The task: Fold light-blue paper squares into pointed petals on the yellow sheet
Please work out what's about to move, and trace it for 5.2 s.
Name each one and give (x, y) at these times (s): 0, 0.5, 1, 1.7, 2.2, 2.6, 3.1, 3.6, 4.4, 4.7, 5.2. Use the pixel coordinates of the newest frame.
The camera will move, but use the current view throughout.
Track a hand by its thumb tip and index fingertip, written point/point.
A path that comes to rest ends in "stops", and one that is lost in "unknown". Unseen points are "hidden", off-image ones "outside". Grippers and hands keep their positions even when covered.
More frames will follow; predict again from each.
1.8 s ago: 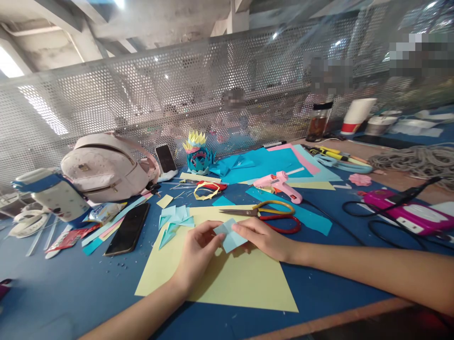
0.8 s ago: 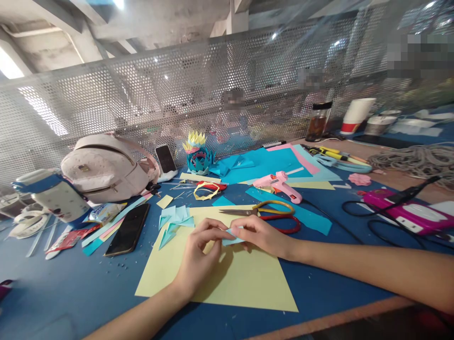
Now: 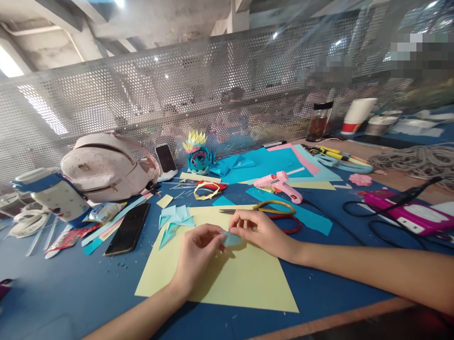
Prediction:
light-blue folded paper: (232, 239) (229, 239) (228, 238) (240, 256) (242, 260) (242, 258) (239, 254) (228, 237) stops
left hand: (227, 233)/(226, 236) (227, 236)/(225, 239) (225, 235)/(223, 243) (236, 253)/(230, 258) (237, 257)/(231, 260) (244, 254)/(232, 254) (249, 270)/(231, 255) (243, 250)/(225, 243) (226, 228)/(230, 230) (218, 224)/(227, 222) (226, 226)/(229, 222)
right hand: (227, 228)/(232, 232) (226, 236)/(234, 238) (225, 240)/(235, 243) (228, 244)/(252, 253) (229, 248)/(257, 254) (231, 235)/(246, 255) (233, 240)/(245, 255) (228, 245)/(245, 249) (231, 230)/(226, 230) (232, 238)/(219, 240) (234, 230)/(224, 236)

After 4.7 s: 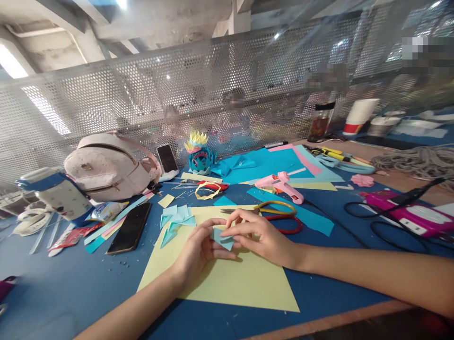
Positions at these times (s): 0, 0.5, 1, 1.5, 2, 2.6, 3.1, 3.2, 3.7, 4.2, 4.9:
light-blue folded paper: (223, 238) (227, 238) (222, 235) (231, 250) (233, 252) (233, 251) (232, 242) (232, 242) (232, 243) (233, 246) (234, 250)
left hand: (219, 224)/(228, 222) (227, 226)/(230, 222) (225, 227)/(215, 218) (237, 244)/(225, 231) (236, 247)/(226, 231) (237, 245)/(227, 229) (237, 244)/(226, 243) (237, 243)/(227, 244) (237, 243)/(228, 243) (237, 243)/(228, 245) (236, 248)/(228, 250)
right hand: (233, 238)/(220, 239) (236, 229)/(225, 236) (235, 235)/(225, 236) (227, 246)/(230, 238) (228, 244)/(230, 238) (227, 248)/(229, 237) (228, 236)/(230, 230) (228, 235)/(229, 230) (228, 238)/(231, 231) (229, 243)/(228, 233) (229, 239)/(242, 240)

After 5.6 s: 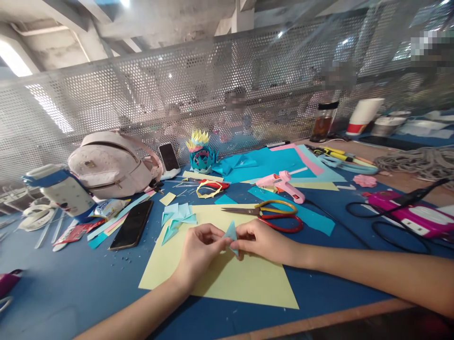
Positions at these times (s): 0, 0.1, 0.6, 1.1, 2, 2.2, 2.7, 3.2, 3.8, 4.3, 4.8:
left hand: (237, 239)/(226, 242) (237, 239)/(226, 241) (232, 229)/(224, 238) (227, 226)/(221, 236) (228, 232)/(228, 235) (231, 231)/(228, 241) (237, 235)/(231, 241) (236, 238)/(233, 243) (232, 236)/(229, 242) (232, 237)/(230, 243) (229, 233)/(225, 242)
right hand: (227, 247)/(235, 255) (226, 246)/(235, 255) (227, 249)/(235, 253) (228, 249)/(236, 254) (235, 225)/(241, 245) (233, 232)/(236, 233) (230, 237)/(238, 233) (230, 237)/(231, 223) (230, 230)/(231, 221) (231, 230)/(230, 223) (231, 226)/(228, 217)

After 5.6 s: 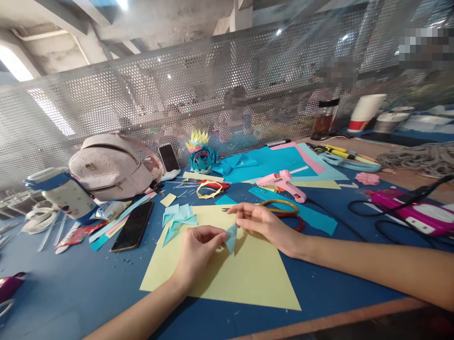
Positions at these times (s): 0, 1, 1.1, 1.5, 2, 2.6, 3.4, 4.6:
light-blue folded paper: (231, 238) (232, 241) (232, 241) (232, 239) (232, 239) (233, 238) (225, 231) (226, 229)
left hand: (230, 233)/(229, 242) (230, 235)/(230, 243) (230, 235)/(230, 243) (230, 233)/(229, 243) (231, 232)/(229, 243) (231, 234)/(229, 241) (226, 223)/(223, 232) (222, 229)/(225, 227)
right hand: (234, 220)/(227, 213) (232, 227)/(230, 217) (231, 227)/(229, 217) (232, 222)/(225, 213) (234, 218)/(223, 210) (231, 227)/(228, 213) (222, 226)/(221, 212) (227, 209)/(222, 214)

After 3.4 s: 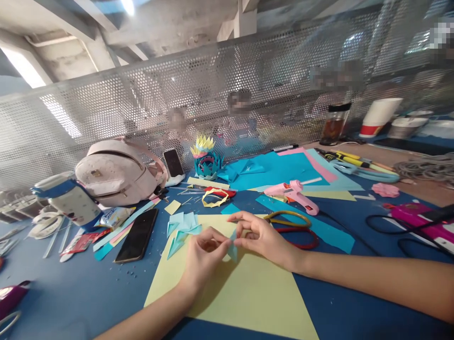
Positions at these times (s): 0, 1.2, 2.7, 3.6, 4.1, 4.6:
light-blue folded paper: (233, 246) (235, 246) (232, 230) (228, 233) (219, 228) (213, 222)
scissors with red and yellow handles: (279, 225) (279, 225) (279, 225) (279, 227) (294, 234) (295, 259)
left hand: (234, 238)/(231, 247) (230, 245)/(234, 245) (234, 227)/(227, 251) (235, 231)/(231, 243) (226, 225)/(228, 231) (222, 217)/(222, 230)
right hand: (230, 242)/(228, 225) (236, 224)/(229, 227) (239, 230)/(253, 247) (292, 235)/(294, 227) (301, 254)/(313, 249) (288, 266)/(302, 278)

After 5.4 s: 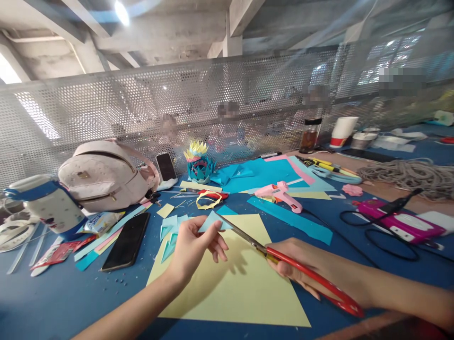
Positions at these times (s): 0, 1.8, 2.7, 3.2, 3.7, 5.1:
light-blue folded paper: (214, 222) (215, 221) (220, 227) (220, 227) (224, 232) (223, 283)
scissors with red and yellow handles: (278, 257) hidden (273, 259) (271, 260) (270, 259) (286, 225)
left hand: (227, 218)/(219, 235) (227, 217)/(221, 233) (234, 223)/(224, 241) (234, 224)/(225, 241) (237, 227)/(227, 246) (233, 251)/(238, 242)

